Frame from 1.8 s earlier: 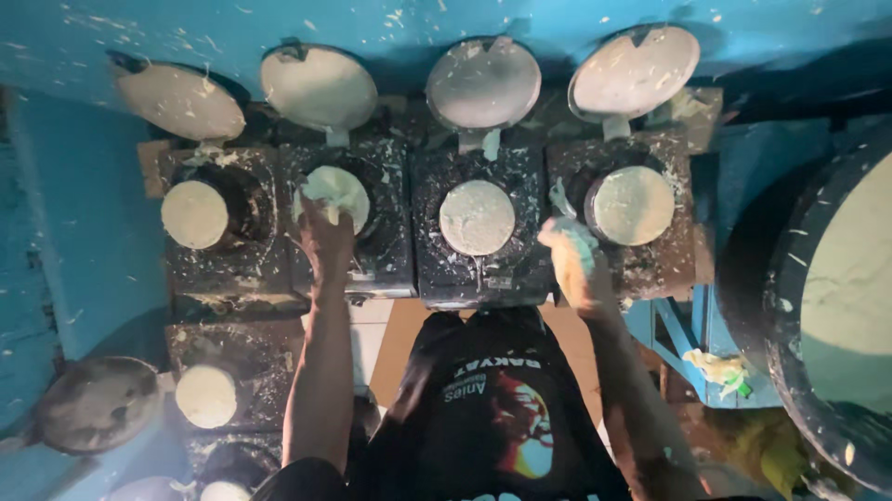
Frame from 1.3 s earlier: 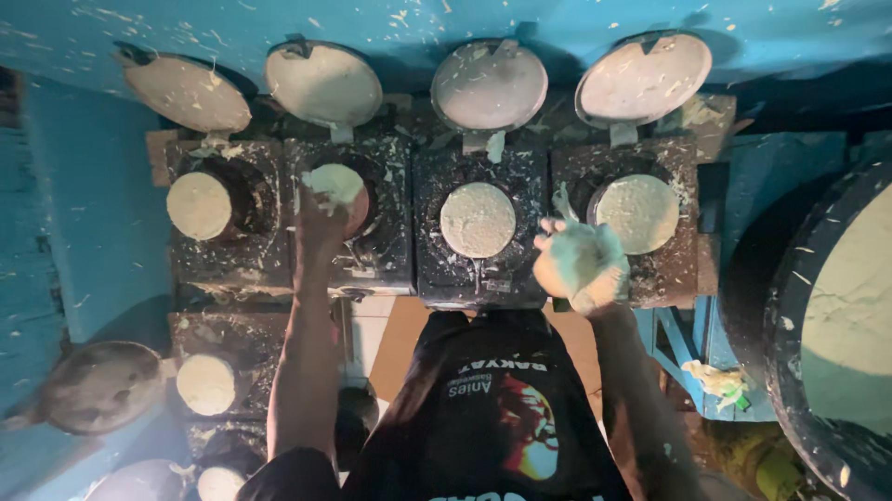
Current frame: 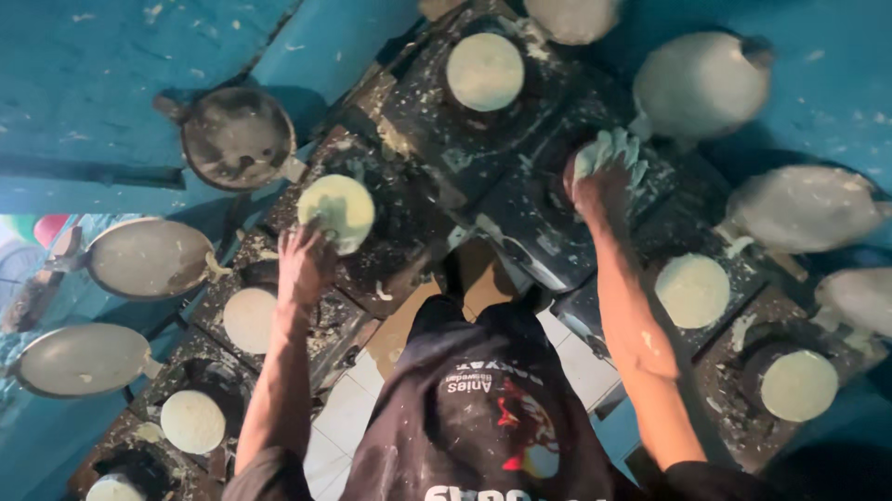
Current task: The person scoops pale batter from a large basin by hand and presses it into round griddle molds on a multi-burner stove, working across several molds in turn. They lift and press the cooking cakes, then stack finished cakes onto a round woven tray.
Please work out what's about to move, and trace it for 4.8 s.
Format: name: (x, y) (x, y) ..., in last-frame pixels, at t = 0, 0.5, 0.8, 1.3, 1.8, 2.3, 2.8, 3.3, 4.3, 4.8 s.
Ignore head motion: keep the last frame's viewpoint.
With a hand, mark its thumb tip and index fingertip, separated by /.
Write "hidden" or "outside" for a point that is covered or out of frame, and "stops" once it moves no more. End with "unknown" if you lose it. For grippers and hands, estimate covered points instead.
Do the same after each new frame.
lump of sticky pale dough: (606, 159) (610, 182) (573, 190) (633, 194) (699, 231) (594, 208) (583, 102) (577, 202) (502, 69) (518, 55)
stack of thin round pale cakes: (336, 213) (332, 212) (344, 206) (372, 183) (372, 183) (372, 183) (372, 183) (372, 183) (320, 211) (320, 208)
left hand: (334, 243)/(334, 229) (346, 278)/(337, 234) (351, 253)/(338, 215) (468, 143)/(467, 106) (502, 87)/(487, 27) (492, 83)/(479, 34) (473, 116)/(488, 68) (488, 43)/outside (336, 259)/(325, 226) (375, 260)/(352, 213)
right hand: (573, 179)/(579, 161) (593, 192)/(616, 167) (564, 197)/(573, 176) (621, 189)/(632, 172) (709, 219)/(715, 213) (605, 194)/(586, 191) (619, 92)/(597, 83) (568, 190)/(554, 182) (485, 102)/(498, 85) (499, 77)/(520, 58)

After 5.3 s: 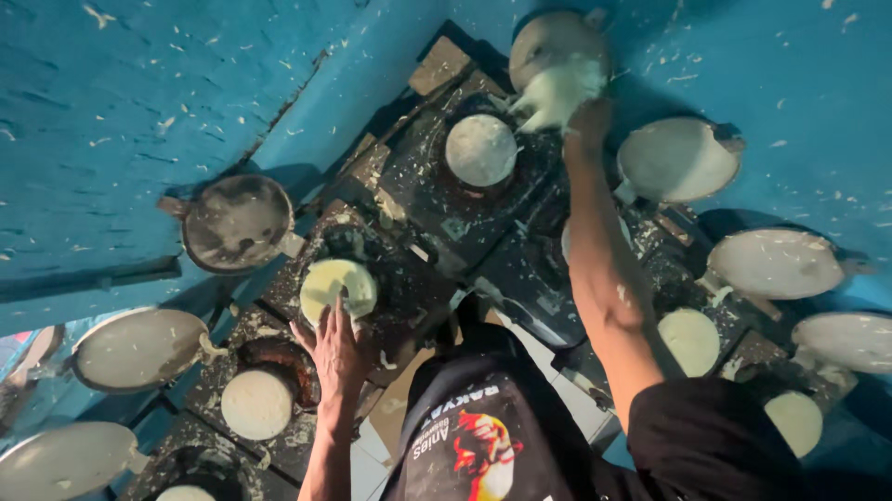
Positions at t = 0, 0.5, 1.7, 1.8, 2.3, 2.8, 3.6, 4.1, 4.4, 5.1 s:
lump of sticky pale dough: (559, 92) (560, 143) (337, 276) (326, 279) (329, 284) (376, 247) (307, 379) (252, 403) (233, 405) (253, 380)
stack of thin round pale cakes: (339, 292) (342, 297) (220, 433) (219, 431) (222, 428) (225, 422) outside outside stops
left hand: (365, 328)/(338, 290) (370, 338)/(349, 296) (294, 429)/(247, 401) (296, 424)/(248, 391) (296, 430)/(252, 400) (299, 432)/(257, 400) outside outside outside/(178, 497) outside
right hand: (550, 111)/(569, 100) (550, 160)/(562, 146) (326, 288)/(322, 263) (315, 300)/(309, 275) (315, 299)/(312, 269) (387, 209)/(367, 209) (303, 375)/(290, 374) (249, 428)/(236, 403) (216, 429)/(203, 399) (215, 390)/(222, 348)

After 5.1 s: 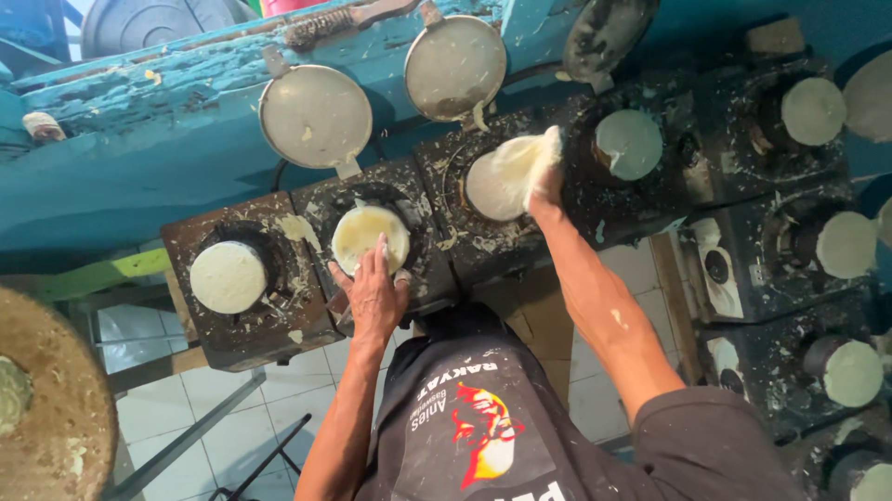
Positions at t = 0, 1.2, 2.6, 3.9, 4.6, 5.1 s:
lump of sticky pale dough: (524, 166) (516, 231) (380, 220) (361, 191) (337, 320) (297, 324)
stack of thin round pale cakes: (371, 241) (301, 238) (222, 273) (228, 271) (121, 246) outside
left hand: (404, 283)/(381, 235) (292, 250)/(253, 206) (247, 320)/(228, 272) (252, 325)/(237, 276) (95, 251)/(69, 227) outside
right hand: (499, 149)/(514, 123) (519, 206)/(494, 208) (372, 213)/(366, 197) (361, 173)/(367, 165) (351, 276)/(310, 288) (300, 291)/(277, 294)

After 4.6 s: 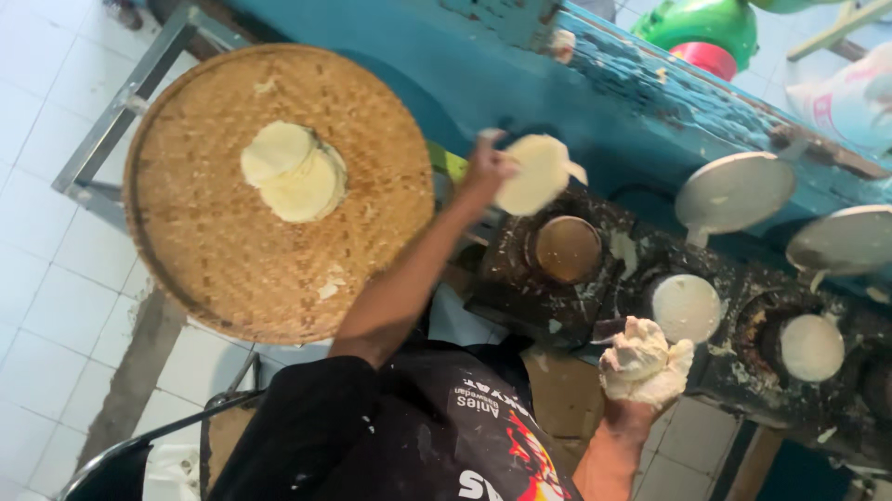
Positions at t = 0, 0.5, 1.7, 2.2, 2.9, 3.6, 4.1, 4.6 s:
lump of sticky pale dough: (643, 360) (606, 337) (577, 256) (596, 249) (645, 273) outside outside outside
stack of thin round pale cakes: (534, 174) (314, 112) (322, 150) (322, 150) (322, 150) hidden hidden hidden
left hand: (516, 163)/(505, 128) (282, 109)/(260, 95) (500, 224)/(512, 219) (504, 223)/(518, 226) (502, 231)/(508, 222) (604, 429)/(614, 409) outside outside
right hand: (689, 340)/(645, 321) (639, 318)/(609, 302) (556, 255)/(572, 233) (570, 238)/(591, 222) (672, 278)/(661, 267) outside outside outside

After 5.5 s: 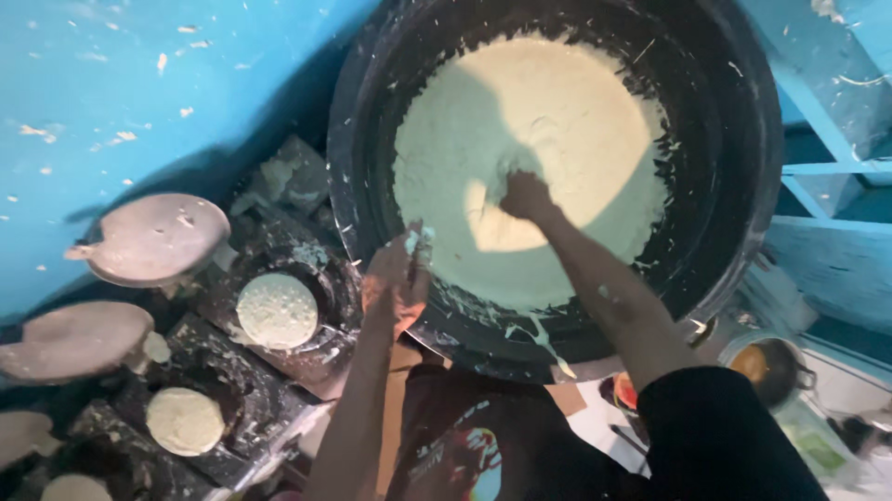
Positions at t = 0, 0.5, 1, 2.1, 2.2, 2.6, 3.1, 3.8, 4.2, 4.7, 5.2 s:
lump of sticky pale dough: (513, 178) (565, 315) hidden (619, 289) (623, 308) (666, 276) (581, 297) (583, 335) (586, 316) (470, 299) (278, 280)
stack of thin round pale cakes: (277, 310) (277, 310) (277, 310) (277, 310) (277, 310) (277, 310) (276, 315) (276, 292) (279, 306) (167, 296) (182, 420)
left hand: (419, 257)/(416, 226) (382, 262)/(366, 231) (197, 311)/(206, 296) (213, 261)/(227, 260) (213, 260)/(215, 256) (224, 285)/(215, 275) (257, 316)/(208, 292) (284, 315)/(240, 284) (313, 347)/(283, 316) (153, 324)/(145, 309) (196, 446)/(189, 439)
right hand: (499, 194)/(502, 188) (543, 336)/(539, 328) (676, 175)/(636, 153) (629, 266)/(612, 262) (651, 302)/(621, 288) (712, 276)/(660, 245) (602, 278)/(573, 265) (604, 320)/(569, 330) (633, 298)/(574, 285) (492, 281)/(452, 248) (284, 313)/(273, 293)

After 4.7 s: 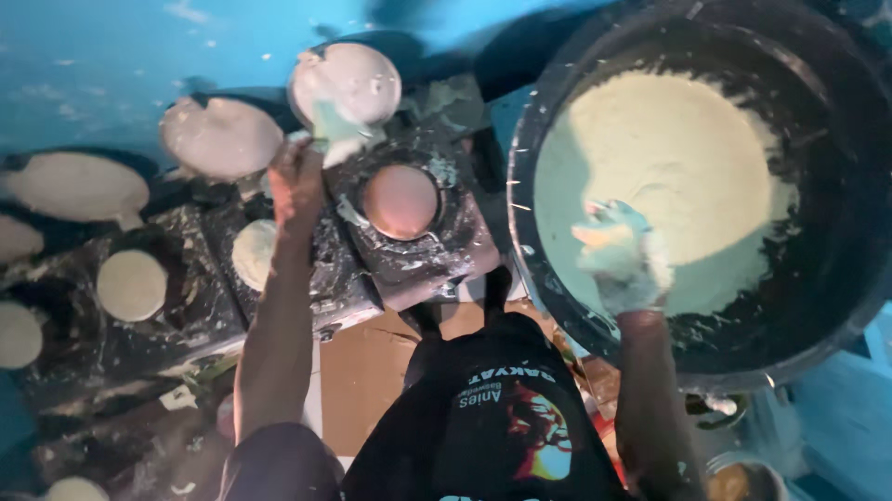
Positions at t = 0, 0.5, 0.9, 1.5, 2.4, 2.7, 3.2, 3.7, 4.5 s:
lump of sticky pale dough: (617, 248) (407, 177) (405, 197) (392, 231) (482, 109) (459, 166) (332, 243) (288, 241) (271, 280)
stack of thin round pale cakes: (339, 134) (271, 252) (274, 254) (272, 250) (271, 253) (271, 252) (107, 247) (144, 279) (133, 282)
left hand: (316, 150)/(315, 135) (272, 280)/(269, 271) (275, 289)/(268, 268) (298, 270)/(267, 230) (320, 284)/(283, 247) (305, 277)/(257, 248) (112, 280)/(52, 249) (160, 310)/(133, 283) (164, 310)/(125, 278)
right hand: (660, 234)/(616, 202) (396, 208)/(394, 187) (402, 228)/(397, 204) (391, 253)/(382, 232) (465, 119)/(461, 114) (479, 121)/(457, 131) (328, 260)/(322, 255) (284, 266)/(281, 248) (267, 306)/(265, 289)

